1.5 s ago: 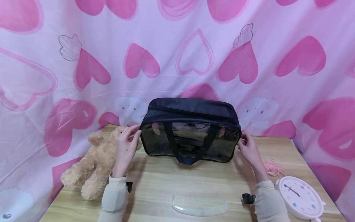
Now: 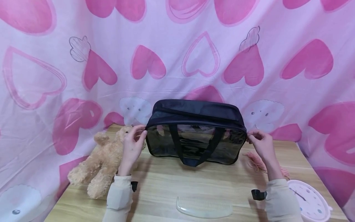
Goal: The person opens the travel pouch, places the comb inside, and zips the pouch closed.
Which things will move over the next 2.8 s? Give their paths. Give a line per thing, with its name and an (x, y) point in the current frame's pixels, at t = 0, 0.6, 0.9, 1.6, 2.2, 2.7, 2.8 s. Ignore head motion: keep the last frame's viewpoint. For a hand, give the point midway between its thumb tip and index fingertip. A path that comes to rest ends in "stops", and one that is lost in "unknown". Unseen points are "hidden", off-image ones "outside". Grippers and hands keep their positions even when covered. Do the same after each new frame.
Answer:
right hand: (250, 135) (254, 127) (252, 123) (247, 117) (239, 113) (229, 109) (229, 108)

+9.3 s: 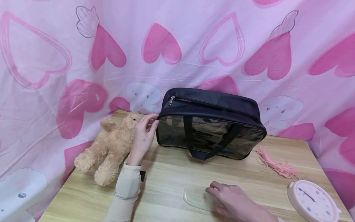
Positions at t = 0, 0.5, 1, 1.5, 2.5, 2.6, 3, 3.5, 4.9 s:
pale translucent comb: (205, 199) (205, 199) (205, 199) (211, 198) (211, 203) (210, 200) (212, 195) (221, 174) (267, 118)
right hand: (211, 203) (219, 202) (226, 205) (229, 206) (230, 202) (230, 201) (232, 197) (246, 180) (304, 123)

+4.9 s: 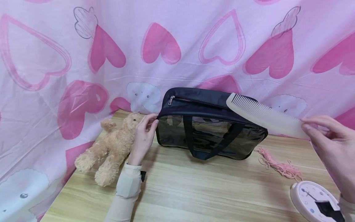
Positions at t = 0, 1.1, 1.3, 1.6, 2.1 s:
pale translucent comb: (267, 118) (253, 110) (250, 110) (246, 109) (236, 112)
right hand: (306, 123) (281, 109) (278, 109) (273, 109) (260, 110)

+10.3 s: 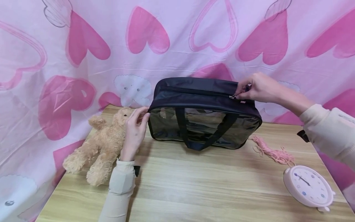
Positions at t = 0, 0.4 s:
right hand: (238, 97) (251, 100)

